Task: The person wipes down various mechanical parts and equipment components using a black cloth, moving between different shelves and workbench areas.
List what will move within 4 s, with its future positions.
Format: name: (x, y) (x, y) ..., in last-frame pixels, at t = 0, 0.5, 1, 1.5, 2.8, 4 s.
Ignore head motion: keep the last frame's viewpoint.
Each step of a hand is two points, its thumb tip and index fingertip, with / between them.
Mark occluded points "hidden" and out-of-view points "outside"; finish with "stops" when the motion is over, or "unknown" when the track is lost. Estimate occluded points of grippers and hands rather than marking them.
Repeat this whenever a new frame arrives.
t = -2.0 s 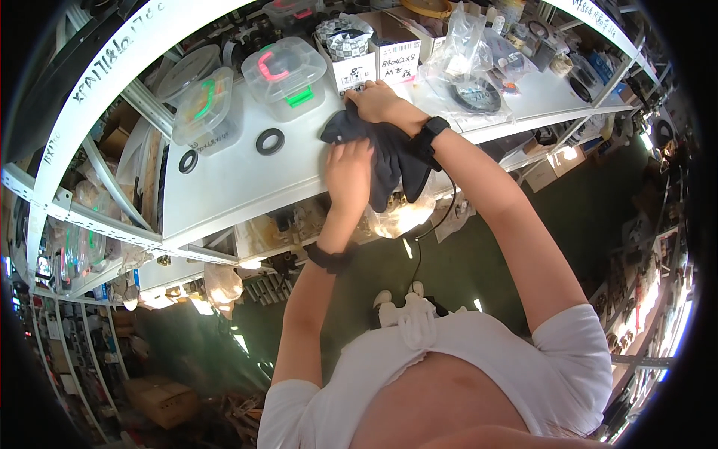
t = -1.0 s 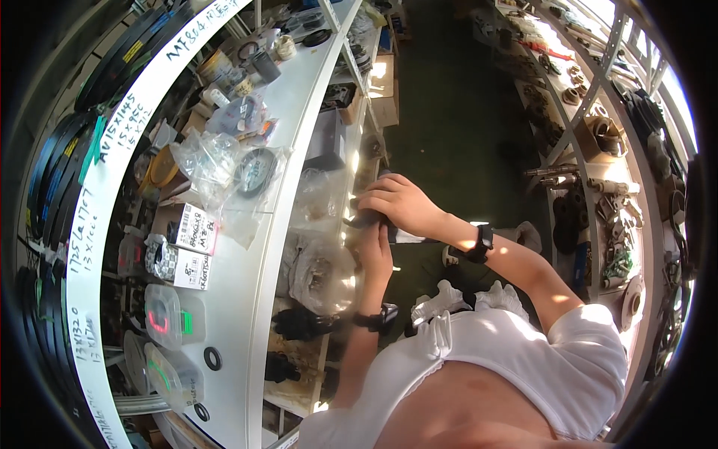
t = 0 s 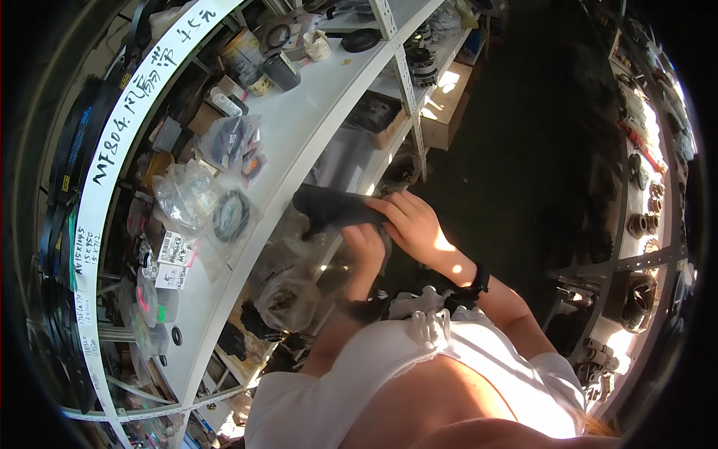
black cloth: (339, 210) (299, 162) (311, 155) (326, 140) (324, 139) (337, 128)
small paper-wrapped cylindrical part: (317, 46) (317, 46) (317, 46) (317, 46) (346, 88) (360, 67)
left hand: (362, 213)/(365, 204) (315, 127)/(297, 125) (316, 124)/(307, 114) (340, 125)/(323, 114) (350, 119)/(327, 111) (333, 112)/(325, 98)
right hand: (386, 224)/(374, 203) (336, 144)/(327, 123) (331, 139)/(320, 118) (355, 120)/(340, 108) (353, 101)/(338, 75) (368, 80)/(356, 55)

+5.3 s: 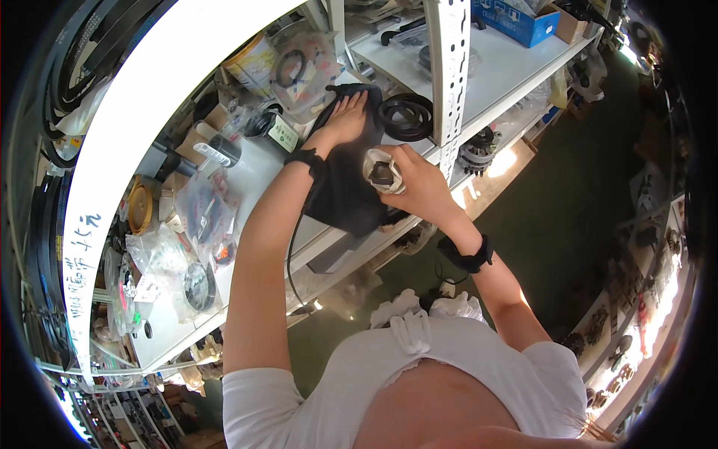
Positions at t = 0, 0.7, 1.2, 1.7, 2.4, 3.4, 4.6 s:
black cloth: (348, 168) (335, 195) (307, 242) (300, 250) (335, 211) (278, 266) (305, 233)
small paper-wrapped cylindrical part: (383, 171) (386, 167) (369, 151) (337, 102) (330, 112) stops
left hand: (364, 115)/(363, 94) (350, 164)/(356, 135) (310, 246)/(299, 222) (301, 242)/(293, 220) (351, 178)/(338, 155) (291, 272)/(274, 257) (300, 251)/(283, 240)
right hand: (386, 194)/(383, 151) (385, 186)/(385, 147) (372, 168)/(376, 130) (340, 121)/(348, 83) (379, 195)/(376, 166) (301, 257)/(296, 230) (299, 204)/(283, 188)

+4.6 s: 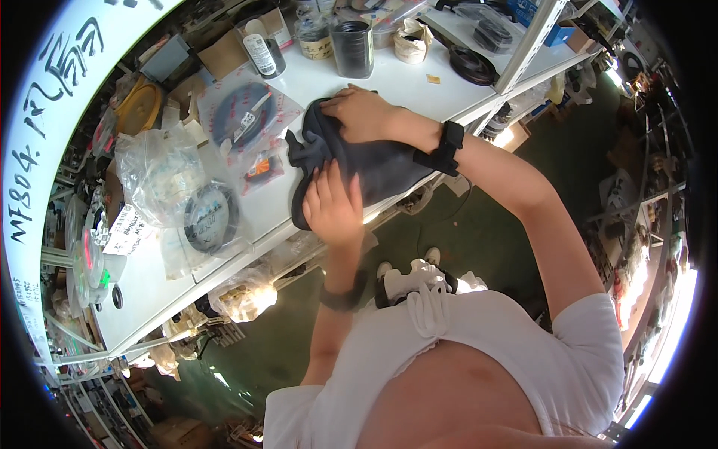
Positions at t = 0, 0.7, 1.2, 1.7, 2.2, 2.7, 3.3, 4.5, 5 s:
black cloth: (353, 159) (376, 179) (481, 147) (547, 162) (578, 136) (583, 123) (621, 128) (590, 46) (570, 51)
left hand: (351, 176)/(332, 163) (370, 178)/(365, 169) (461, 170)/(453, 143) (538, 179)/(538, 159) (565, 158)/(563, 146) (571, 141)/(573, 125) (613, 135)/(614, 121) (593, 50)/(592, 41) (578, 50)/(569, 37)
right hand: (346, 129)/(325, 112) (412, 190)/(415, 183) (507, 190)/(508, 179) (553, 194)/(552, 187) (586, 157)/(585, 156) (595, 142)/(596, 139) (626, 139)/(626, 134) (586, 47)/(583, 36) (558, 35)/(547, 24)

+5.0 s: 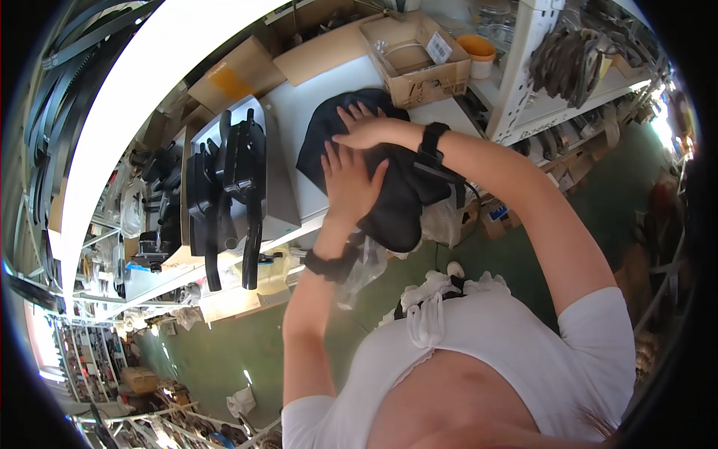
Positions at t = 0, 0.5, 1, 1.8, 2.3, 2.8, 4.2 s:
black cloth: (370, 168) (363, 148) (369, 172) (355, 147) (403, 153) (517, 209) (636, 182)
left hand: (384, 167)/(352, 140) (381, 148)/(352, 128) (390, 212)/(362, 180) (376, 179)/(362, 158) (415, 198)/(417, 177) (502, 254)/(510, 224) (633, 182)/(632, 179)
right hand: (333, 141)/(341, 111) (327, 130)/(329, 105) (328, 187)/(321, 156) (323, 151)/(312, 135) (385, 161)/(384, 148) (524, 227)/(535, 205) (641, 193)/(642, 191)

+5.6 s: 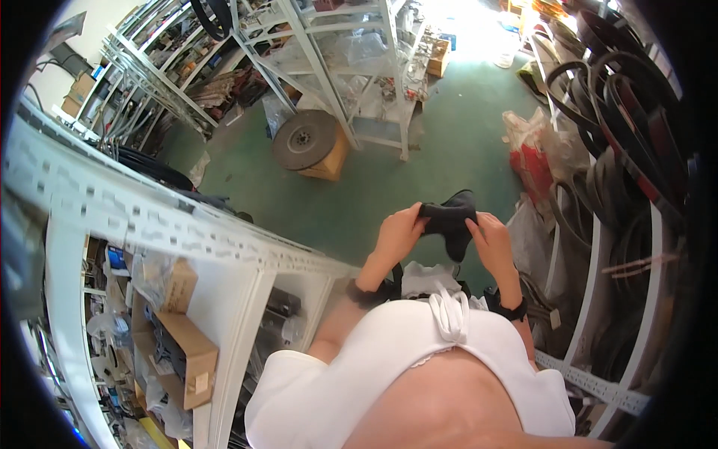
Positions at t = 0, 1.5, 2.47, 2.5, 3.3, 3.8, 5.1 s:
black cloth: (450, 220) (294, 139) (182, 166) (182, 162) (185, 102) (159, 123) (115, 176)
left hand: (422, 220)/(420, 216) (281, 153)/(278, 156) (188, 174)/(192, 177) (186, 173)/(190, 175) (178, 123)/(178, 120) (168, 130)/(161, 132) (118, 184)/(116, 185)
right hand: (468, 224)/(473, 225) (305, 125)/(301, 125) (194, 156)/(182, 157) (195, 154)/(183, 154) (192, 102)/(184, 90) (164, 119)/(156, 109) (115, 168)/(112, 162)

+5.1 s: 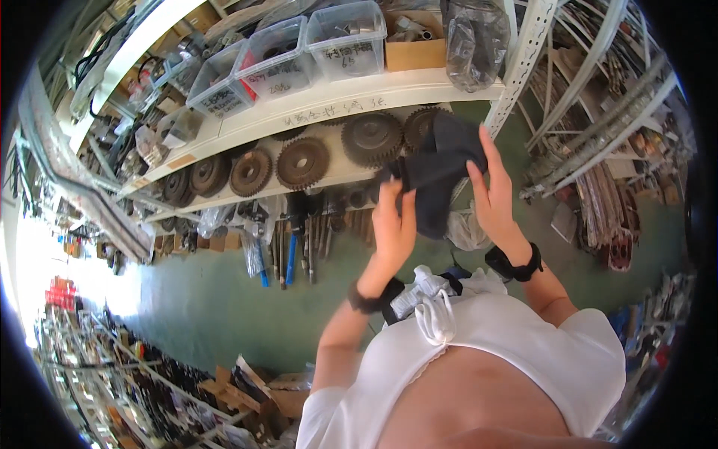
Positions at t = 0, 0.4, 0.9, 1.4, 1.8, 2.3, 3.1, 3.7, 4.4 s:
black cloth: (435, 168) (362, 94) (282, 119) (374, 108) (398, 107) (316, 118) (277, 137) (341, 121) (255, 133)
left hand: (413, 193)/(404, 187) (365, 110)/(356, 100) (282, 135)/(266, 129) (386, 119)/(380, 107) (424, 115)/(419, 99) (333, 131)/(325, 119) (290, 145)/(281, 130) (339, 137)/(341, 120) (267, 151)/(245, 148)
right hand: (470, 166)/(479, 129) (371, 110)/(370, 79) (289, 140)/(284, 111) (401, 125)/(403, 91) (430, 119)/(437, 89) (337, 133)/(337, 101) (300, 145)/(291, 119) (361, 131)/(357, 101) (263, 152)/(249, 132)

